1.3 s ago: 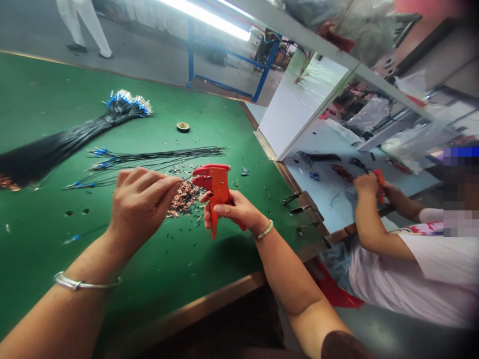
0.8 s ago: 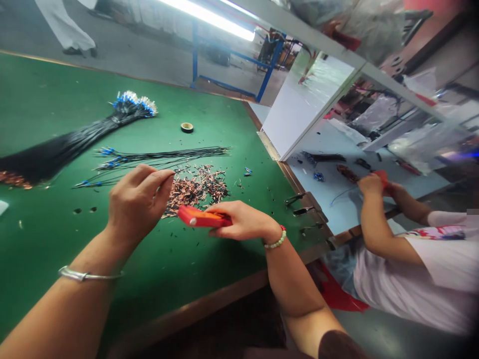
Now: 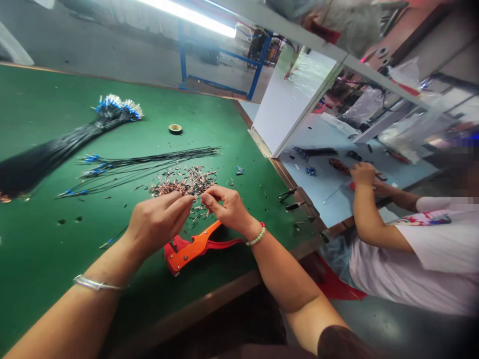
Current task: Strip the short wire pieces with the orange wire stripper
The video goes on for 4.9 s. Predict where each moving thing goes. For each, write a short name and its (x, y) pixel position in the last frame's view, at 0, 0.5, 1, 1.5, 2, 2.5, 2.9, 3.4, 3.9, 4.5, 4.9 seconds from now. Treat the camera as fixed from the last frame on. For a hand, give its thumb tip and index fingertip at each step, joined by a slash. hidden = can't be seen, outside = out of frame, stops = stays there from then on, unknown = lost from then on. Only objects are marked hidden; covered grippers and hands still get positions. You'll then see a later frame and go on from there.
orange wire stripper: (196, 246) (196, 246) (196, 246) (192, 232) (201, 189) (205, 189) (197, 194) (202, 189) stops
black wire with blue connector: (121, 232) (123, 222) (107, 221) (86, 238) (82, 243) (103, 235) (100, 234) (97, 225) (102, 226) (108, 229) (113, 229)
left hand: (189, 206)/(194, 200) (186, 203)/(194, 199) (176, 195)/(179, 191) (154, 185)/(155, 182) (147, 182)/(149, 174) (167, 190)/(171, 182) (169, 192)/(170, 188) (171, 193)/(170, 195) (182, 197)/(182, 196) (185, 199)/(183, 207) (183, 201)/(181, 211)
right hand: (199, 196)/(204, 206) (219, 179)/(220, 190) (204, 209)/(209, 202) (206, 237)/(204, 224) (212, 208)/(200, 194) (203, 211)/(187, 196) (195, 219)/(184, 204) (201, 227)/(182, 203) (200, 225)/(182, 198) (196, 226)/(187, 206) (193, 218)/(194, 212)

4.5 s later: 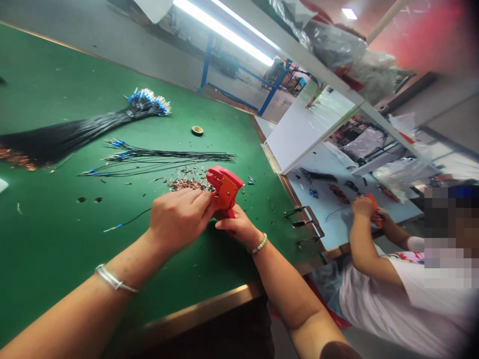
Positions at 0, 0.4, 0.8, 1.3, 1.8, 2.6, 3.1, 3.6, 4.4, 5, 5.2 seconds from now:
orange wire stripper: (225, 194) (225, 195) (225, 195) (239, 184) (230, 192) (231, 199) (233, 197) (234, 194) (239, 193) (236, 197) (235, 197)
black wire with blue connector: (141, 214) (143, 215) (146, 217) (139, 218) (132, 218) (141, 206) (205, 175) (203, 183) (205, 183) stops
left hand: (213, 199)/(207, 206) (209, 201)/(204, 209) (210, 200)/(207, 206) (197, 186)/(200, 183) (194, 181)/(198, 180) (200, 191)/(206, 191) (199, 185)/(205, 176) (200, 183)/(200, 189) (201, 186)/(201, 187) (203, 190)/(204, 190) (204, 191)/(205, 192)
right hand: (214, 227)/(206, 206) (212, 219)/(211, 212) (211, 210)/(214, 215) (232, 197)/(223, 191) (229, 211)/(212, 199) (228, 215)/(209, 215) (223, 213)/(214, 219) (224, 207)/(223, 212) (237, 210)/(223, 207) (233, 213)/(217, 213) (231, 212)/(219, 215)

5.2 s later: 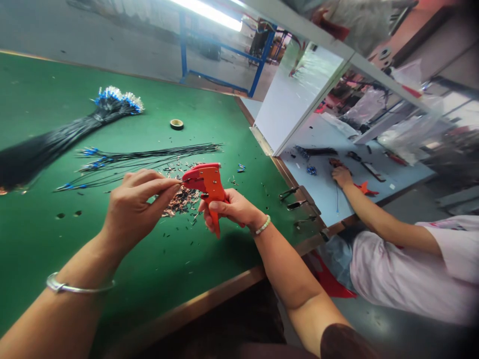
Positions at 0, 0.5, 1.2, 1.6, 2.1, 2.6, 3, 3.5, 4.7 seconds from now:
orange wire stripper: (213, 188) (211, 187) (213, 186) (189, 247) (194, 245) stops
black wire with blue connector: (182, 182) (173, 170) (173, 176) (167, 172) (198, 192) (200, 195) hidden hidden hidden
left hand: (178, 188)/(181, 188) (166, 180)/(172, 171) (168, 180)/(171, 179) (162, 181)/(166, 177) (188, 201)/(196, 194) (187, 202)/(198, 200) (180, 196)/(186, 194) (185, 199)/(190, 196) (175, 189)/(172, 190)
right hand: (209, 206)/(201, 210) (201, 207)/(199, 208) (206, 205)/(199, 197) (193, 255)/(194, 237) (201, 196)/(199, 201) (204, 189)/(204, 200) (237, 166)/(232, 177) (201, 192)/(202, 185) (213, 247)/(211, 220)

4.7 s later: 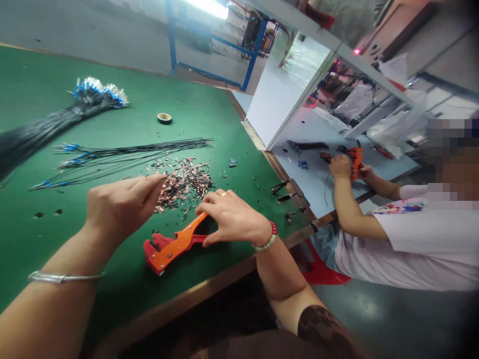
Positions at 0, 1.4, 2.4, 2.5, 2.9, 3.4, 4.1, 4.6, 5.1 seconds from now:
orange wire stripper: (183, 240) (185, 177) (185, 179) (185, 179) (182, 178) (206, 175) (200, 185) (200, 185) (196, 189)
black wire with blue connector: hidden (89, 218) (93, 220) (95, 220) (100, 219) (128, 196) (161, 169) (162, 174) (167, 178)
left hand: (161, 184)/(159, 185) (168, 188)/(169, 193) (170, 193)/(169, 202) (170, 193)/(169, 201) (170, 190)/(171, 197) (149, 176)/(153, 170) (155, 179)/(157, 172) (154, 181)/(159, 175) (162, 183)/(166, 179)
right hand: (203, 241)/(201, 214) (187, 201)/(179, 191) (183, 204)/(184, 197) (183, 203)/(185, 198) (182, 197)/(189, 200) (200, 194)/(195, 186) (193, 200)/(184, 198) (190, 203)/(184, 200) (187, 211)/(182, 205)

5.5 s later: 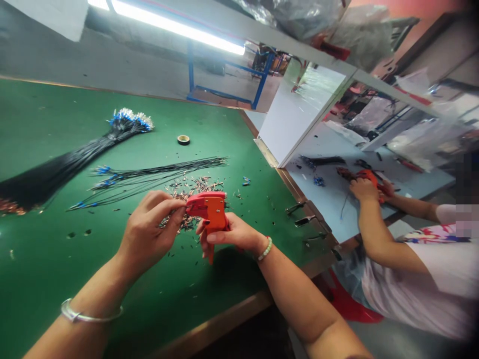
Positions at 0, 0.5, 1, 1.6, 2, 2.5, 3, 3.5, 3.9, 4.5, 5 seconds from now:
orange wire stripper: (216, 215) (214, 214) (212, 216) (211, 220) (207, 222) (230, 203) (221, 208) (209, 218) (216, 210) (217, 214) (219, 213)
black wire with blue connector: (187, 204) (183, 203) (182, 204) (171, 195) (171, 196) (183, 198) (179, 200) (167, 196) (182, 200) (188, 205) (187, 208)
left hand: (183, 210)/(188, 208) (177, 209)/(182, 207) (178, 210)/(179, 207) (167, 200)/(169, 198) (169, 201)/(171, 199) (177, 207)/(180, 202) (174, 209)/(180, 203) (163, 202)/(167, 200) (175, 206)/(180, 202) (183, 211)/(186, 211) (183, 211)/(187, 213)
right hand: (207, 241)/(199, 234) (207, 238)/(198, 232) (204, 241)/(196, 234) (227, 212)/(214, 206) (219, 211)/(209, 209) (215, 223)/(202, 214) (208, 229)/(195, 218) (199, 248)/(192, 230) (207, 233)/(193, 225) (209, 238)/(196, 232) (207, 240)/(200, 236)

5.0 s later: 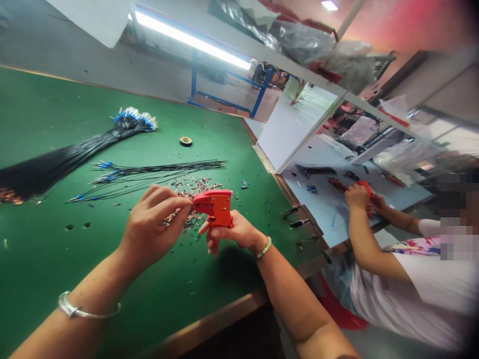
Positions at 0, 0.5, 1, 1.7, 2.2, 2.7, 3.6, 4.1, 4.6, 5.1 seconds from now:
black wire with blue connector: (193, 203) (192, 203) (192, 191) (187, 197) (186, 195) (193, 196) (192, 196) (191, 199) (186, 195) (193, 196)
left hand: (189, 207)/(192, 208) (191, 205)/(192, 209) (182, 200)/(189, 194) (184, 201)/(185, 203) (183, 199)/(184, 199) (187, 203)/(191, 203) (183, 201)/(187, 199) (187, 204)/(188, 209) (181, 200)/(183, 202) (186, 203)/(190, 201)
right hand: (210, 235)/(201, 233) (210, 234)/(204, 235) (213, 219)/(209, 224) (214, 222)/(207, 224) (220, 223)/(203, 226) (220, 223)/(202, 227) (219, 219)/(207, 230) (212, 223)/(206, 227) (225, 217)/(208, 221) (222, 222)/(203, 226)

